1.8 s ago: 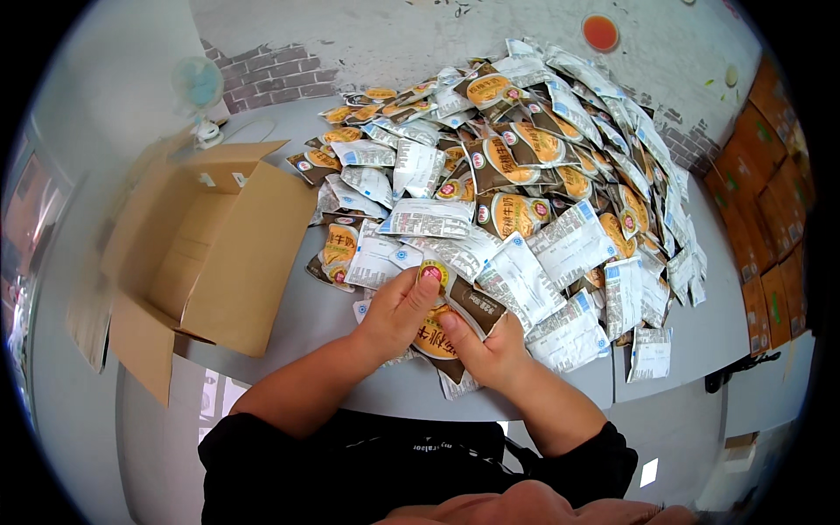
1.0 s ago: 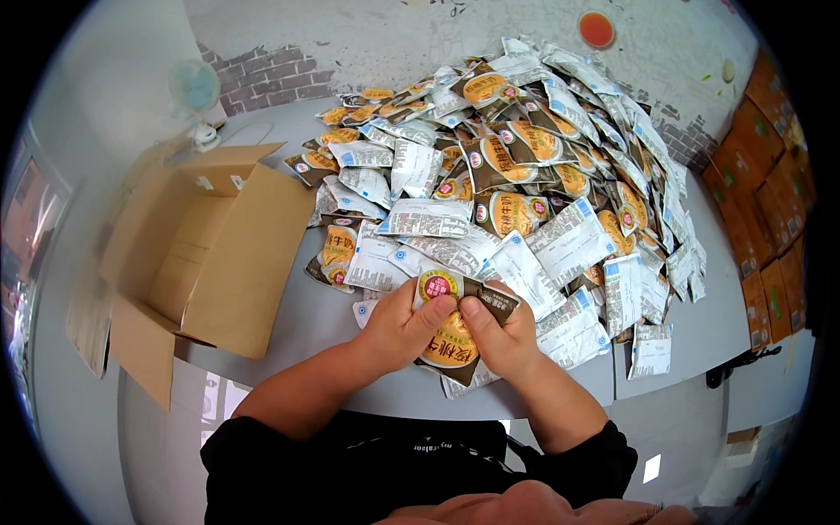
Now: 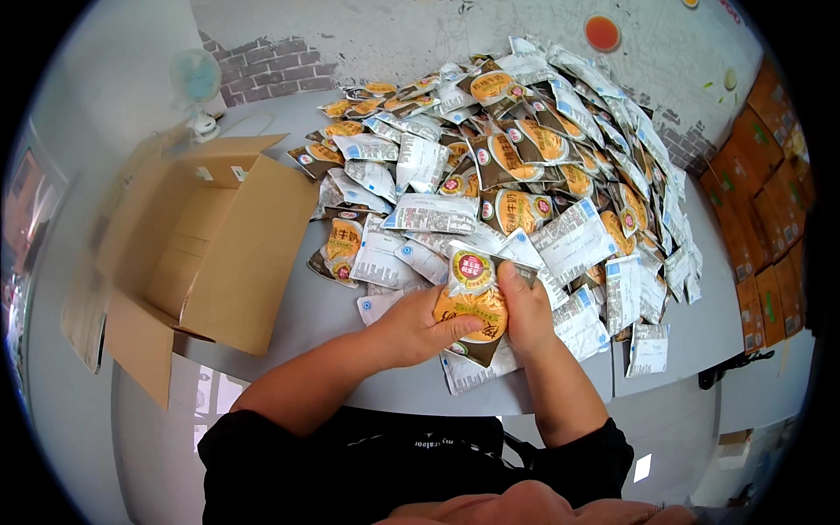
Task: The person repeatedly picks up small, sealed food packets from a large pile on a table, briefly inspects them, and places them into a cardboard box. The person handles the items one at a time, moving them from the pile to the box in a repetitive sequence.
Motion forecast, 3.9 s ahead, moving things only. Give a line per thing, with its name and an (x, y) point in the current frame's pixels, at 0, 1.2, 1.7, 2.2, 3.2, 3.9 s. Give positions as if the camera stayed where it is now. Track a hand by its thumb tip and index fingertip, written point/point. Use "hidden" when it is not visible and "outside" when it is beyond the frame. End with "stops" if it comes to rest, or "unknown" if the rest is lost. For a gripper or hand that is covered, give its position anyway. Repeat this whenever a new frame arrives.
brown and white walnut milk pouch: (475, 301) (469, 288) (435, 326) (446, 303) (447, 276) (477, 281)
left hand: (479, 324)/(476, 308) (439, 279)/(441, 262) (411, 259)/(433, 282) (395, 247)/(426, 257) (431, 293)/(455, 256) (473, 302)/(458, 274)
right hand: (505, 261)/(478, 261) (442, 327)/(439, 307) (419, 365)/(452, 364) (430, 345)/(434, 332) (476, 287)/(492, 278) (485, 292)/(496, 271)

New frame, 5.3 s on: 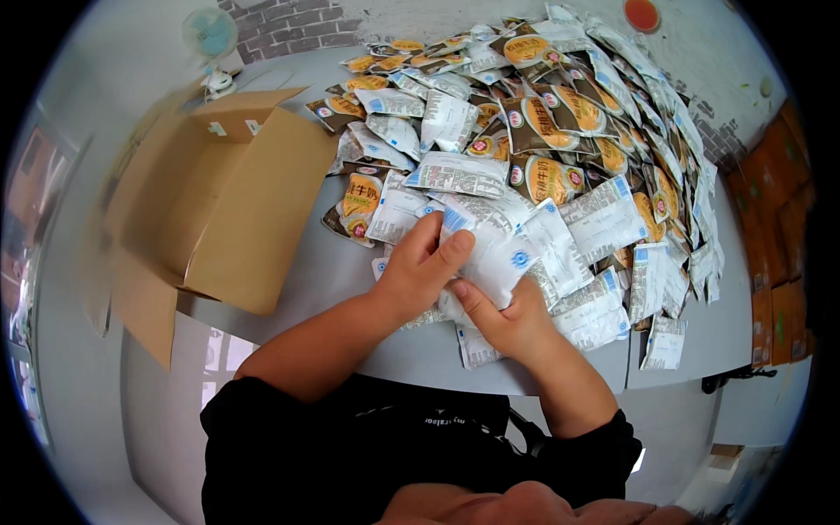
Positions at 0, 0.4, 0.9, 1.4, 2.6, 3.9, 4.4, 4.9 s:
brown and white walnut milk pouch: (487, 255) (478, 278) (493, 266) (489, 277) (502, 263) (470, 280) (160, 198) (196, 238)
left hand: (458, 230)/(470, 227) (433, 207)/(461, 230) (430, 211)/(460, 232) (439, 224)/(466, 237) (501, 294)/(496, 257) (467, 321)/(466, 288) (185, 213)/(174, 186) (203, 241)/(202, 245)
right hand: (458, 293)/(456, 271) (448, 311)/(447, 289) (451, 305)/(451, 278) (446, 315)/(450, 285) (521, 262)/(516, 234) (540, 233)/(501, 240) (488, 260)/(477, 270) (470, 280)/(474, 285)

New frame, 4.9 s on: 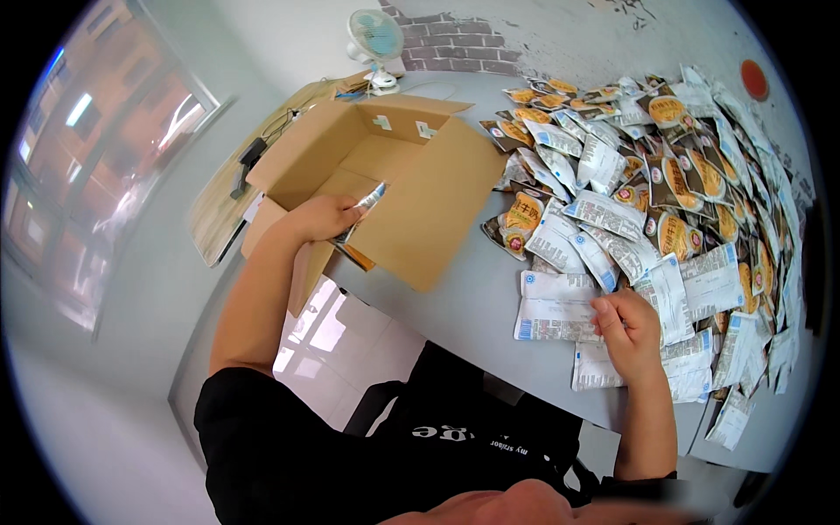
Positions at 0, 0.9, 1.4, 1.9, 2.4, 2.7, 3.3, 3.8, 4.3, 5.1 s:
brown and white walnut milk pouch: (516, 173) (516, 173) (535, 162) (622, 196) (640, 266) (636, 273) (634, 281) (639, 297) (662, 303) (660, 306)
left hand: (364, 212)/(358, 216) (497, 181)/(497, 166) (518, 149)/(513, 152) (596, 163)/(617, 162) (621, 220)/(640, 233) (633, 234)/(638, 245) (634, 253)/(632, 249) (639, 293)/(631, 271) (650, 329)/(640, 295) (651, 339)/(628, 321)
right hand: (600, 307)/(600, 313) (593, 313)/(596, 316) (591, 314)/(596, 318) (632, 288)/(663, 257) (627, 284)/(625, 275) (625, 288)/(617, 289) (640, 278)/(642, 273) (680, 277)/(650, 271) (683, 304)/(676, 293) (697, 273)/(681, 275)

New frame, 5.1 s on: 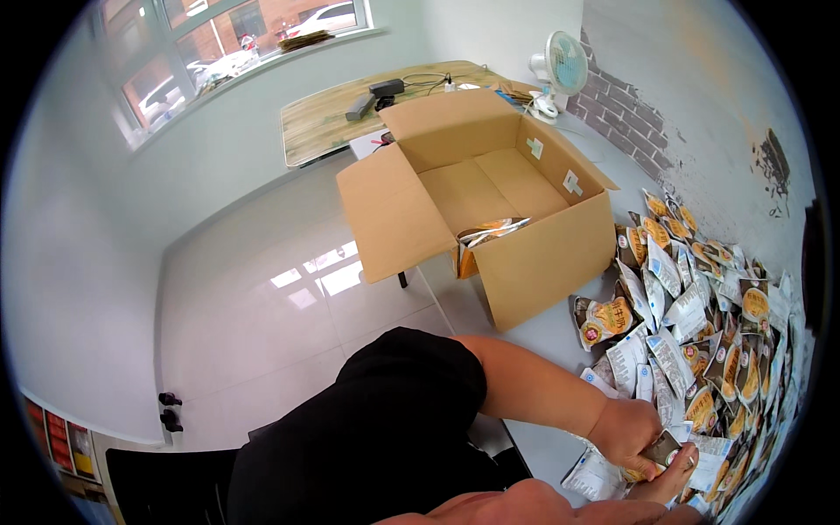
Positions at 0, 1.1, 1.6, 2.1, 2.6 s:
brown and white walnut milk pouch: (660, 454) (652, 433) (648, 435) (648, 444) (649, 432)
left hand: (641, 477)/(632, 452) (692, 402)/(682, 413) (692, 397)/(667, 413) (646, 462)/(659, 432) (692, 406)/(662, 400)
right hand: (697, 444)/(683, 438) (643, 435)/(651, 420) (639, 437)/(648, 420) (617, 437)/(631, 424) (651, 447)/(660, 433)

